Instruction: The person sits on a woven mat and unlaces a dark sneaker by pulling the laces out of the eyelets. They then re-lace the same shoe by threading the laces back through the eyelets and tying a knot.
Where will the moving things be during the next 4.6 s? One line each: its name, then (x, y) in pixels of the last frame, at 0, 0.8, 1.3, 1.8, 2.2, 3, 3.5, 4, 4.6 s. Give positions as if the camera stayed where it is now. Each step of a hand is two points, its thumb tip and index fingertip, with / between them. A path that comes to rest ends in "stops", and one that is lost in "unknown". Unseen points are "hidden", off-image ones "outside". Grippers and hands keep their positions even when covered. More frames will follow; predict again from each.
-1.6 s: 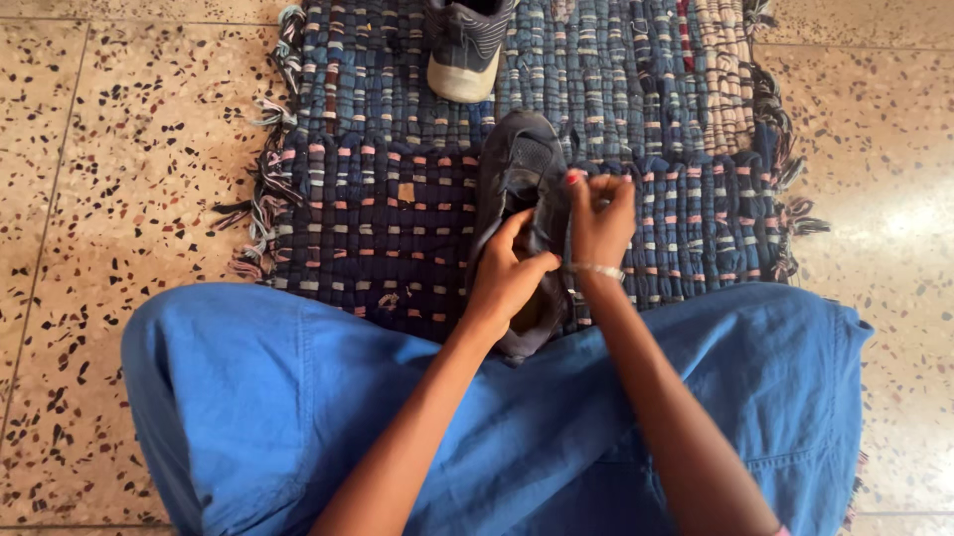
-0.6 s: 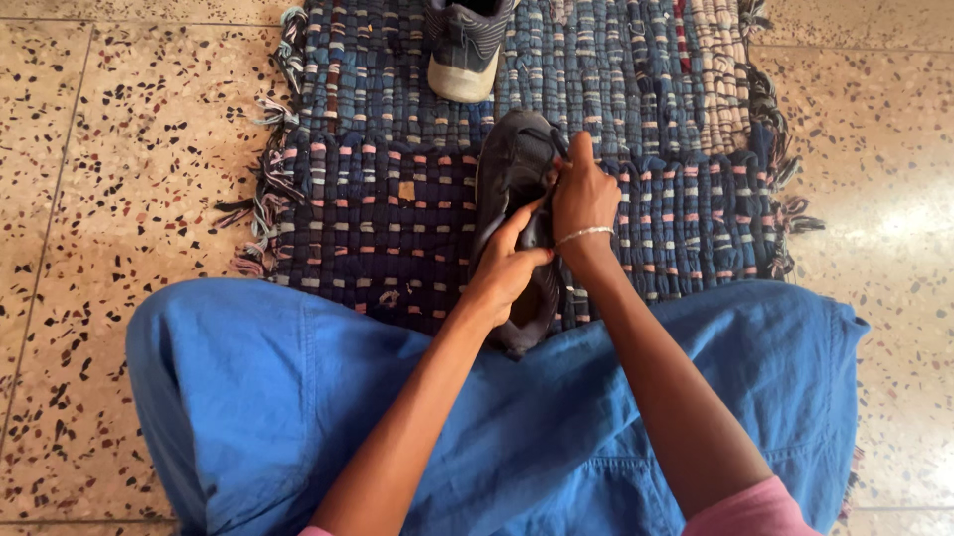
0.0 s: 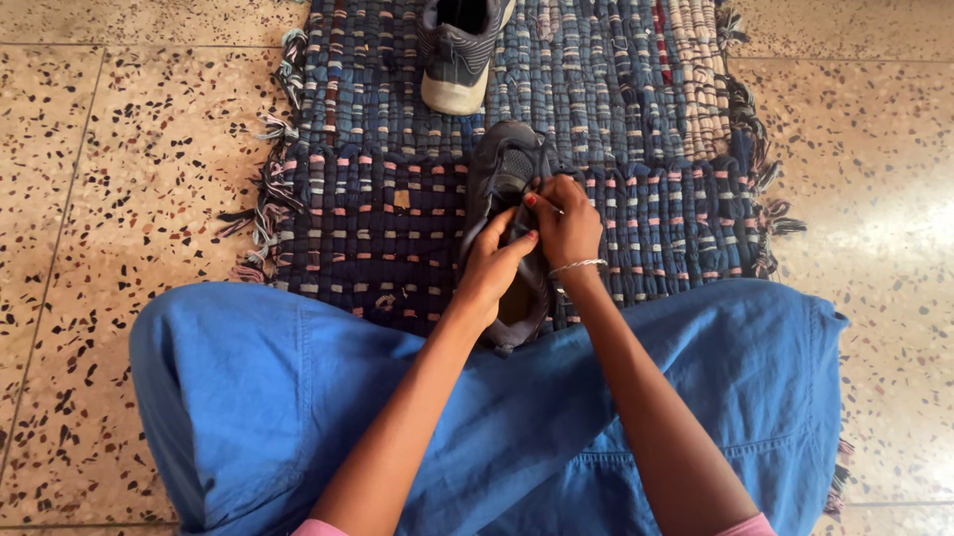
dark navy sneaker: (510, 231) (508, 227) (495, 245) (495, 245) (485, 242) (473, 246) (473, 246) (494, 242) (498, 242)
dark shoelace: (540, 186) (543, 201) (539, 186) (454, 174) (492, 175) (509, 150) (507, 190) (606, 187) (577, 200)
left hand: (536, 236)/(530, 209) (530, 229)/(519, 220) (477, 197)/(471, 218) (444, 190)/(446, 170) (477, 224)/(402, 173) (426, 179)/(419, 161) (464, 213)/(491, 179) (495, 204)/(487, 192) (451, 142)/(464, 142)
right hand: (534, 194)/(547, 199) (589, 210)/(569, 208) (614, 212)/(619, 208) (538, 213)/(544, 209) (515, 138)/(511, 148) (555, 136)/(554, 96) (548, 187)/(544, 169) (758, 152)/(727, 165) (708, 154)/(687, 155)

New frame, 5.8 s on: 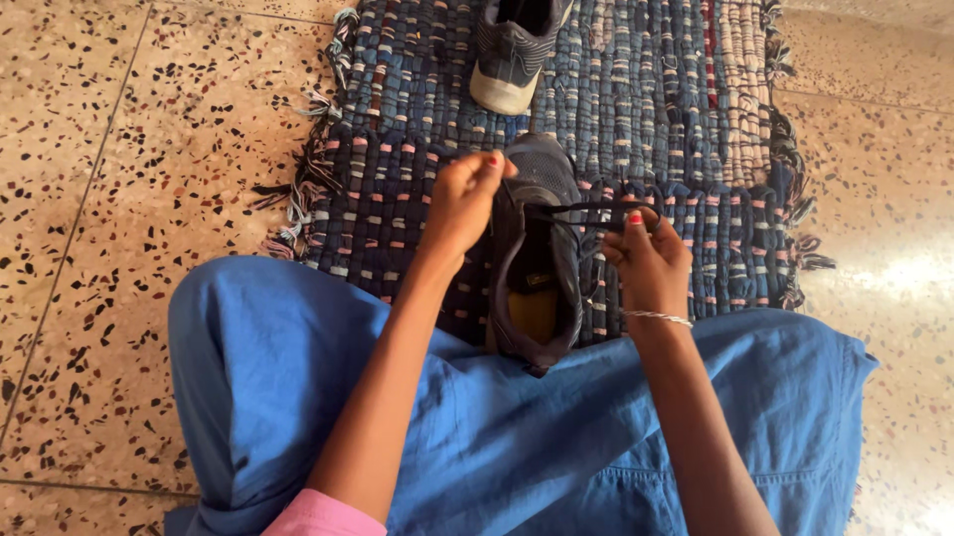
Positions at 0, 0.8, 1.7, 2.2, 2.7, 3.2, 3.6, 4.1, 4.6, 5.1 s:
dark shoelace: (574, 210) (470, 181) (598, 178) (522, 172) (526, 209) (531, 204) (555, 224) (553, 223) (518, 208) (541, 229)
left hand: (499, 157)/(512, 170) (397, 115)/(406, 100) (399, 153)/(400, 141) (543, 238)/(523, 213) (510, 225)/(512, 208) (515, 217)/(511, 212) (477, 206)/(475, 200) (512, 210)/(505, 204) (515, 211)/(509, 206) (493, 205)/(497, 197)
right hand: (638, 214)/(627, 207) (588, 212)/(601, 186) (702, 129)/(683, 129) (532, 151)/(520, 133) (527, 232)/(534, 216) (536, 213)/(535, 220) (681, 269)/(676, 281) (593, 235)/(592, 222) (522, 207)/(535, 202) (567, 257)/(573, 261)

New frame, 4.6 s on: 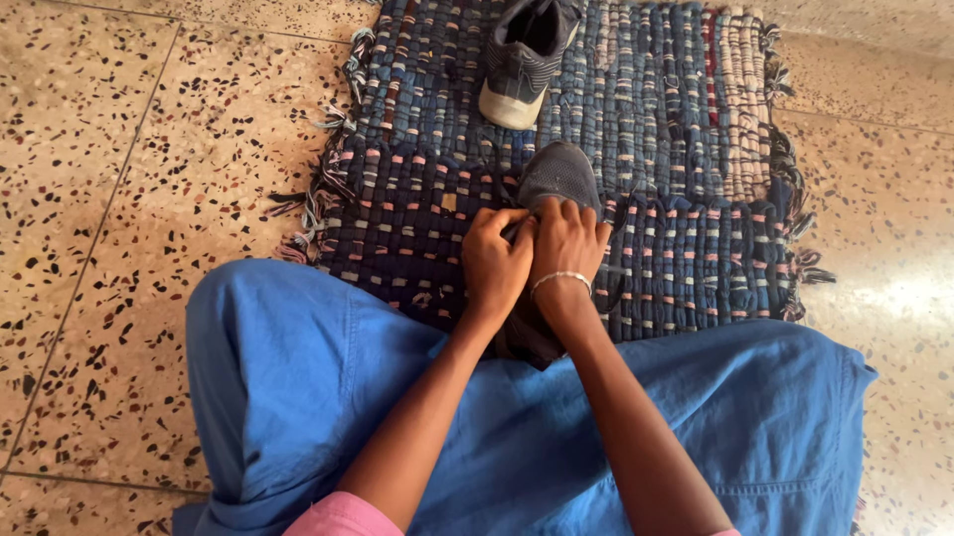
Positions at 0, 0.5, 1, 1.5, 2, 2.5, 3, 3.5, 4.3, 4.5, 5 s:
dark shoelace: (534, 217) (557, 237) (583, 243) (644, 272) (641, 272) (581, 217) (549, 218) stops
left hand: (531, 220)/(526, 215) (510, 214)/(514, 207) (530, 221)/(529, 209) (540, 226)/(536, 214) (535, 225)/(535, 210) (527, 222)/(522, 208) (534, 227)/(523, 200) (533, 224)/(530, 202) (526, 225)/(531, 199) (530, 224)/(547, 194) (531, 222)/(536, 195)
right hand: (538, 216)/(550, 212) (581, 265)/(587, 269) (624, 245)/(648, 223) (546, 229)/(554, 221) (556, 231)/(557, 227) (613, 221)/(620, 229) (563, 234)/(582, 194) (550, 235)/(553, 239) (544, 232)/(554, 219) (542, 236)/(546, 233) (557, 232)/(556, 231)

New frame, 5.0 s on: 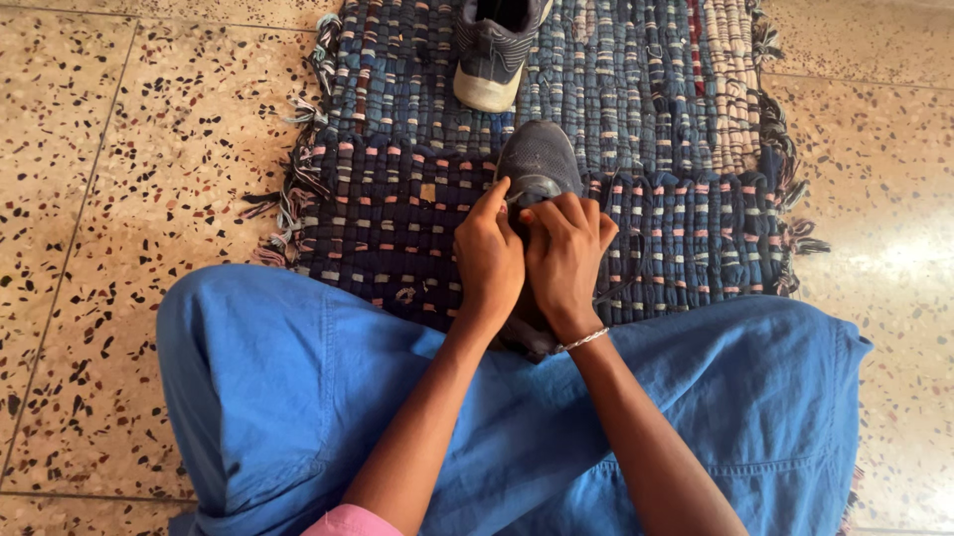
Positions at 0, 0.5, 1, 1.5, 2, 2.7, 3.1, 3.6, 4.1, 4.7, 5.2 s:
dark shoelace: (520, 201) (540, 218) (554, 215) (545, 205) (568, 171) (532, 169) (532, 170) (577, 202) (547, 228) (517, 206) (526, 213)
left hand: (503, 207)/(506, 178) (475, 203)/(483, 189) (482, 190)/(480, 177) (502, 210)/(508, 178) (513, 177)/(506, 171) (539, 193)/(523, 145) (425, 153)/(441, 145) (453, 157)/(480, 157) (504, 205)/(526, 174) (509, 213)/(508, 191) (507, 214)/(507, 185)
right hand: (530, 216)/(529, 215) (576, 225)/(565, 222) (625, 195)/(608, 201) (549, 209)/(571, 200) (632, 143)/(614, 165) (556, 166)/(533, 177) (653, 189)/(641, 184) (668, 185)/(668, 154) (572, 176)/(576, 159) (567, 209)/(574, 192) (591, 209)/(592, 191)

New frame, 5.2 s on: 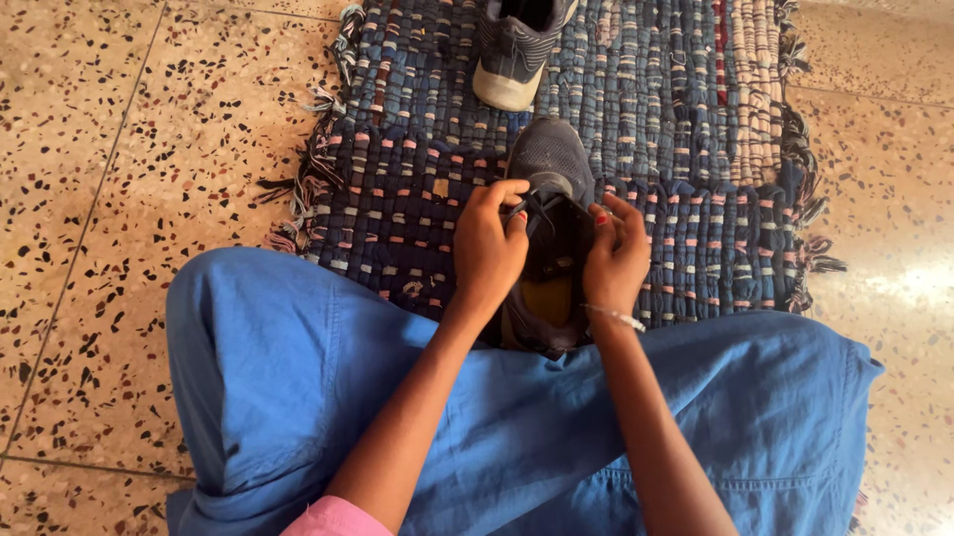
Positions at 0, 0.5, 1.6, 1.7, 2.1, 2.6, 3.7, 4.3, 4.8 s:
dark navy sneaker: (549, 237) (552, 235) (561, 231) (560, 229) (553, 228) (541, 228) (546, 230) (530, 213) (522, 214)
dark shoelace: (540, 216) (570, 204) (572, 183) (572, 181) (551, 177) (533, 197) (612, 201) (587, 252) (587, 252)
left hand: (521, 215)/(523, 187) (560, 205)/(560, 181) (552, 181)/(554, 164) (552, 179)/(551, 170) (543, 193)/(532, 167) (519, 221)/(512, 213) (550, 254)/(533, 192) (527, 196)/(541, 177) (556, 230)/(547, 200)
right hand: (604, 216)/(607, 198) (578, 218)/(585, 217) (582, 237)/(583, 217) (584, 239)/(582, 219) (577, 237)/(585, 221) (558, 237)/(560, 223) (725, 207)/(702, 225) (641, 230)/(654, 214) (588, 206)/(611, 163)

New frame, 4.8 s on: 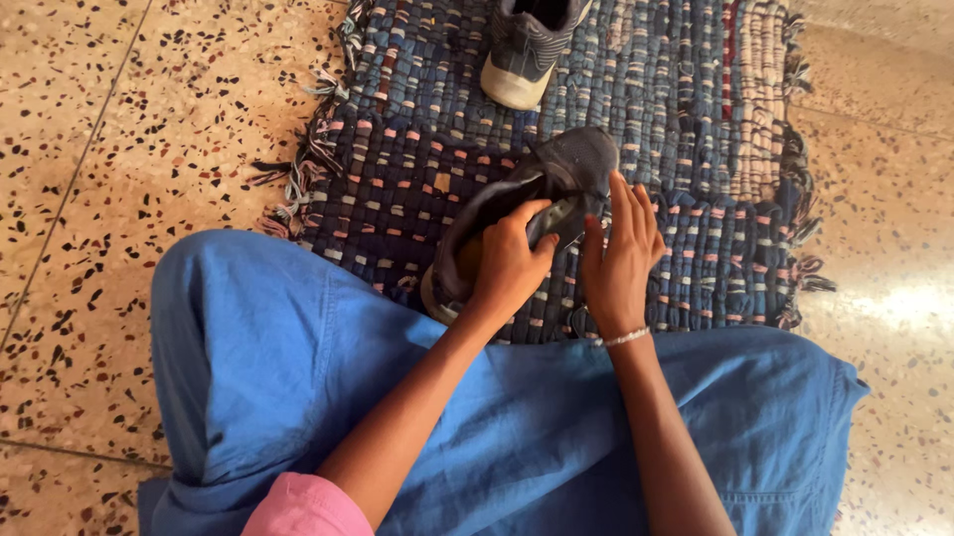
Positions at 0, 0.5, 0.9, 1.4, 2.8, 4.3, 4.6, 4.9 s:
dark navy sneaker: (522, 220) (520, 220) (516, 221) (516, 219) (515, 218) (533, 245) (531, 244) (535, 252)
dark shoelace: (575, 261) (554, 238) (549, 237) (528, 244) (570, 249) (583, 244) (583, 240) (586, 249)
left hand: (555, 239)/(548, 208) (543, 224)/(559, 200) (563, 214)/(553, 208) (524, 201)/(533, 193) (507, 175)/(517, 185) (570, 239)/(554, 248) (574, 253)/(571, 242) (568, 277)/(574, 270)
right hand: (589, 217)/(616, 176) (554, 265)/(545, 246) (562, 245)/(557, 233) (565, 243)/(544, 227) (555, 188)/(559, 195) (597, 244)/(594, 222) (590, 240)/(585, 221) (596, 249)/(590, 238)

